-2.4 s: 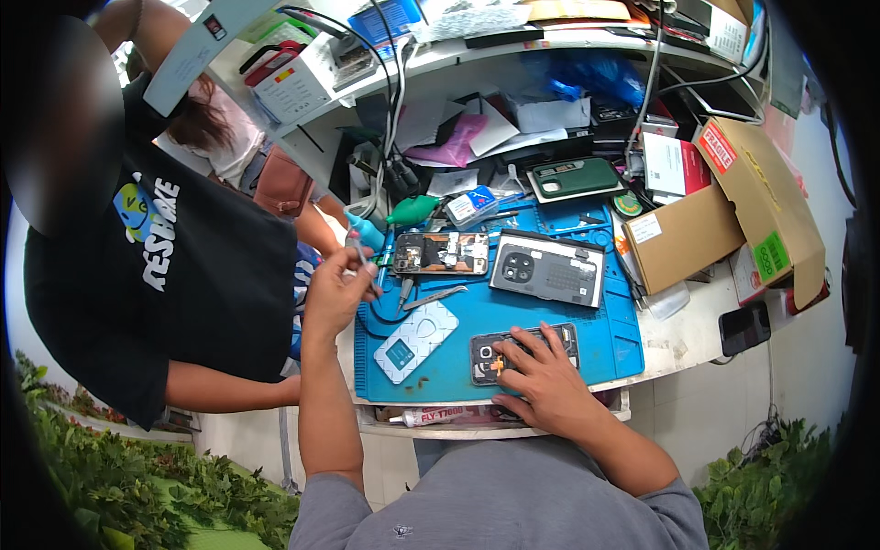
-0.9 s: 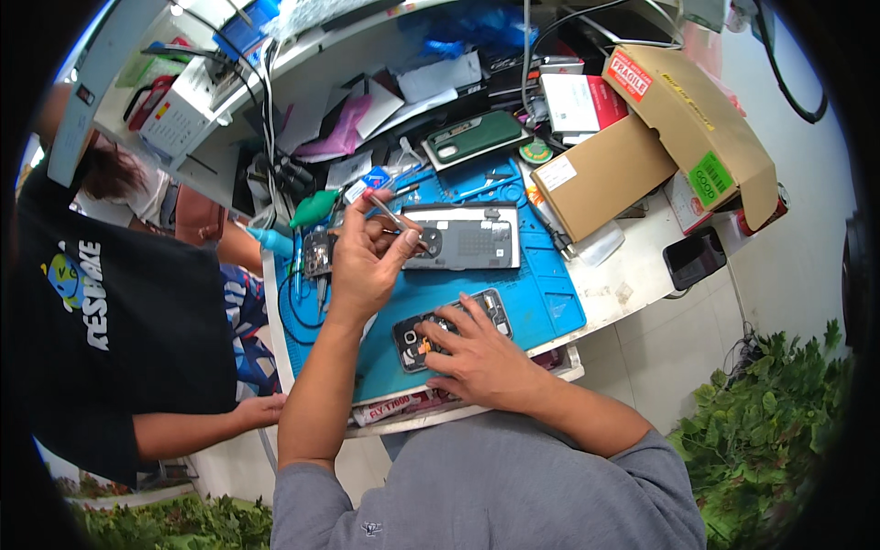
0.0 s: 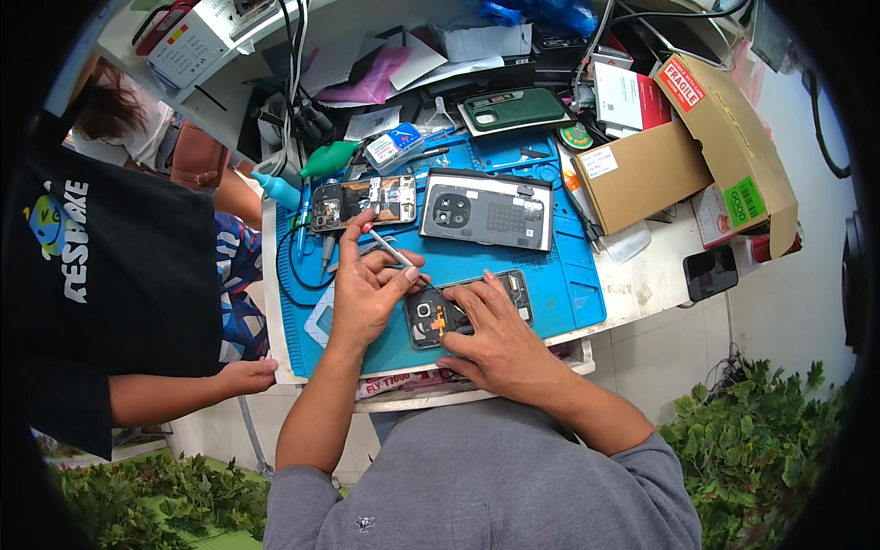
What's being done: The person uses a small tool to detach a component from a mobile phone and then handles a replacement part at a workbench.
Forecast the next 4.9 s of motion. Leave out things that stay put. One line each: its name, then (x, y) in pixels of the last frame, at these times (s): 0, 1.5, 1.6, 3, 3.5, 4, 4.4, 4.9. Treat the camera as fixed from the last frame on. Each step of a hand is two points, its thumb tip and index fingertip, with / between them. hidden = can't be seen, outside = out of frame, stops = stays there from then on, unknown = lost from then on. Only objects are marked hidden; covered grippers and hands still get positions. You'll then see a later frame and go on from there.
small silver screwdriver with red cap: (393, 253) (428, 286) (427, 285) (388, 319) (389, 314) (479, 192) (507, 190) (507, 173)
left hand: (415, 269)/(371, 214) (431, 283)/(458, 250) (431, 285)/(459, 253) (416, 342)/(413, 303) (412, 338)/(411, 304) (489, 201)/(491, 190) (508, 192)/(519, 188) (507, 194)/(507, 185)
right hand: (447, 365)/(457, 345) (445, 366)/(454, 344) (446, 366)/(454, 344) (456, 382)/(445, 346) (446, 386)/(439, 344) (438, 367)/(439, 344) stops

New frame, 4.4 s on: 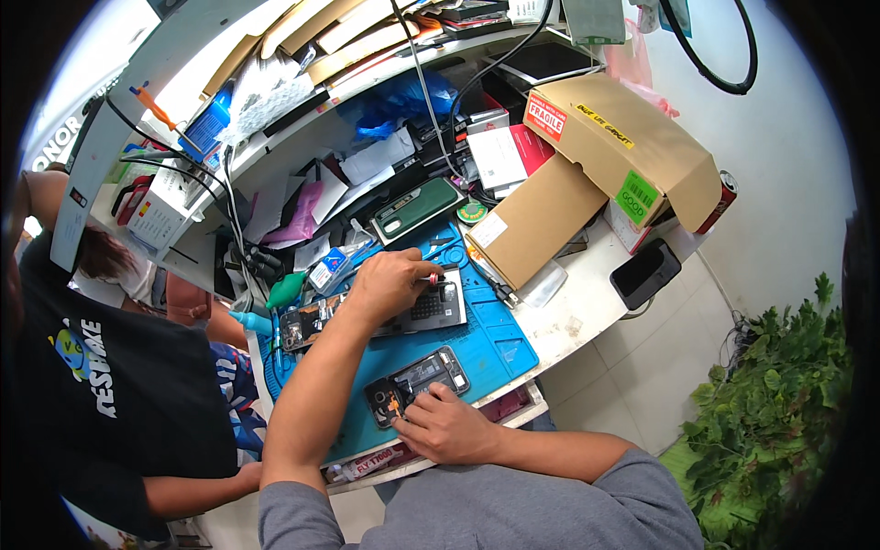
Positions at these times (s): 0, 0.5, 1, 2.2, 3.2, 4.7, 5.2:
small silver screwdriver with red cap: (428, 279) (425, 263) (412, 262) (353, 371) (393, 416) (362, 405) (375, 418)
left hand: (429, 280)/(438, 273) (430, 282)/(429, 273) (411, 271)/(409, 266) (364, 376)/(358, 375) (395, 422)/(398, 412) (382, 409)/(333, 381) (394, 418)/(351, 403)

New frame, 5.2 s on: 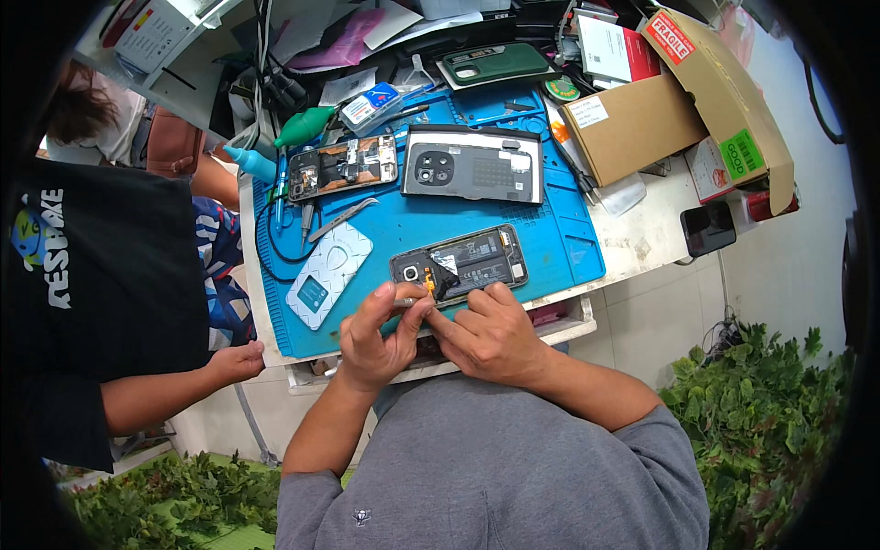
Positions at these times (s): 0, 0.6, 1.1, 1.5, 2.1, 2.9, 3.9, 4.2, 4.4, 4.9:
small silver screwdriver with red cap: (404, 302) (409, 306) (417, 306) (428, 313) (422, 302) (414, 286) (400, 325) (383, 301) (378, 294) (375, 296)
left hand: (422, 306)/(383, 278) (425, 308)/(393, 285) (434, 306)/(405, 290) (427, 319)/(439, 306) (410, 309)/(443, 277) (426, 293)/(426, 225) (410, 325)/(413, 311) (408, 311)/(391, 309) (407, 308)/(389, 309) (414, 310)/(407, 302)
right hand: (444, 334)/(425, 307) (443, 336)/(425, 310) (442, 336)/(434, 314) (438, 336)/(425, 308) (438, 334)/(433, 316) (457, 357)/(439, 309) (454, 336)/(430, 308) (453, 324)/(443, 308) (445, 313)/(430, 270) (445, 308)/(427, 243)

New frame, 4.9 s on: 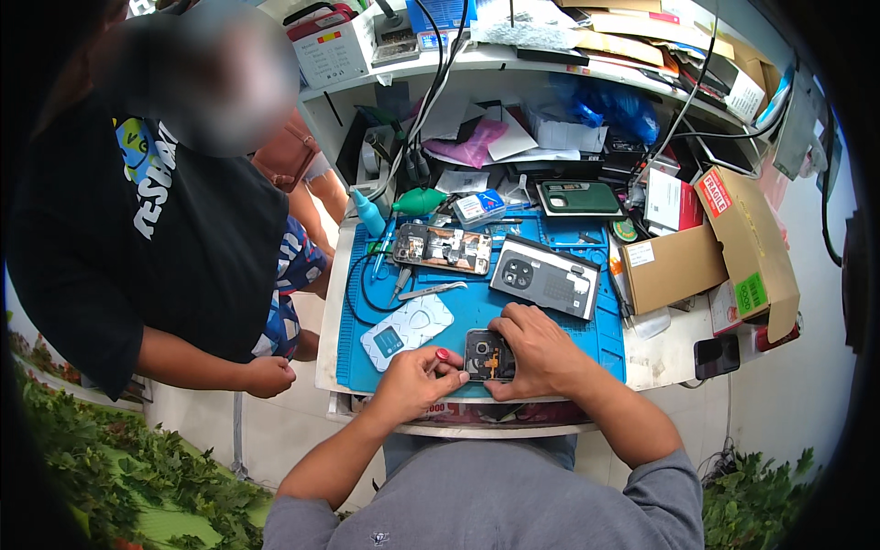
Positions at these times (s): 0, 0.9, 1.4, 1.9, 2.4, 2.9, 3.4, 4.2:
small silver screwdriver with red cap: (436, 360) (420, 336) (423, 317) (439, 289) (448, 285) stops
opened black phone with exposed battery and orange flex cable: (517, 356) (504, 344) (498, 328) (497, 339) stops
left hand: (466, 381)/(461, 374) (453, 350)/(451, 341) (462, 319)/(461, 310) (476, 296)/(473, 290) (485, 295)/(482, 290) (487, 296)/(483, 286) (489, 293)/(485, 287) (493, 296)/(491, 292)
right hand: (494, 385)/(495, 330) (473, 366)/(488, 306) (467, 334)/(497, 295) (491, 295)/(488, 296) (493, 293)/(496, 297) (498, 289)/(502, 290) stops

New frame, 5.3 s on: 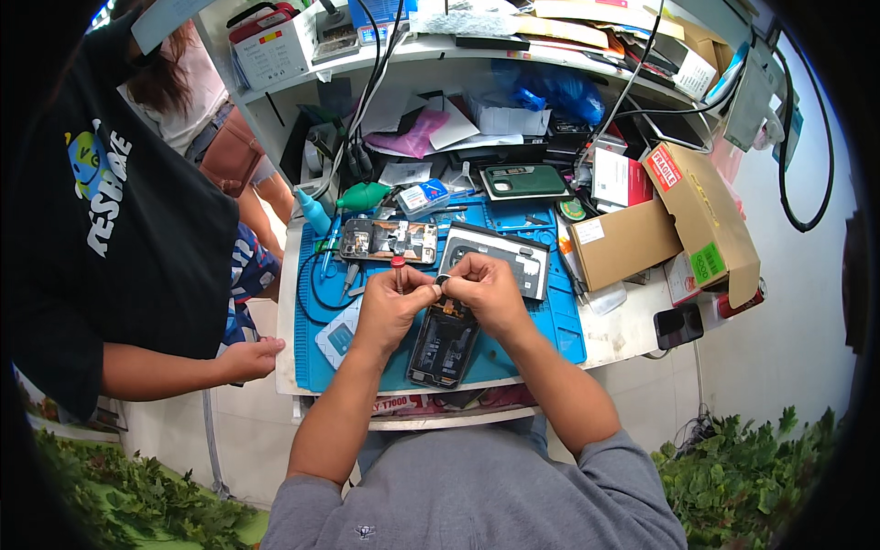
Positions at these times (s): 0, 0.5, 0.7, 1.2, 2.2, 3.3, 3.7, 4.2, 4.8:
small silver screwdriver with red cap: (399, 276) (405, 284) (408, 284) (405, 287) (386, 271) (403, 304) (407, 304) (414, 311) (427, 319)
opened black phone with exposed battery and orange flex cable: (448, 333) (450, 345) (450, 345) (452, 362) stops
left hand: (437, 287)/(436, 284) (433, 299)/(435, 295) (437, 305)/(436, 298) (425, 295)/(425, 301) (404, 274)/(363, 237) (420, 311)/(373, 268) (425, 311)/(380, 268) (430, 315)/(400, 281) (434, 324)/(438, 296)
right hand: (444, 282)/(447, 280) (441, 290)/(447, 291) (441, 293)/(447, 294) (451, 314)/(457, 319) stops

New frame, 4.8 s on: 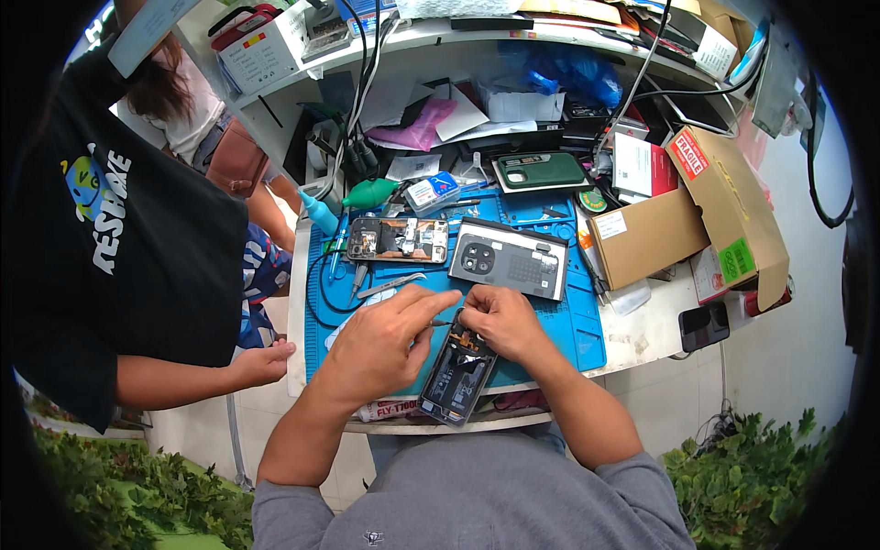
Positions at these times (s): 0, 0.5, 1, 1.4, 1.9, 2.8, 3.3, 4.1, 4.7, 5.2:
small silver screwdriver with red cap: (435, 323) (422, 311) (410, 299) (402, 300) (404, 284) (391, 280) (420, 274) (428, 278) (437, 290) hidden
left hand: (442, 328)/(446, 299) (445, 320)/(461, 297) (424, 301)/(394, 234) (413, 302)/(376, 241) (425, 285)/(371, 236) (413, 276)/(354, 235) (445, 274)/(393, 226) (455, 280)/(406, 231) (457, 295)/(421, 253) (461, 307)/(471, 292)
right hand: (463, 314)/(471, 316) (463, 313)/(471, 316) (465, 314)/(471, 318) (469, 314)/(474, 319) (467, 313)/(471, 318) (470, 308)/(464, 309) (481, 311)/(462, 299) (478, 312)/(460, 300) stops

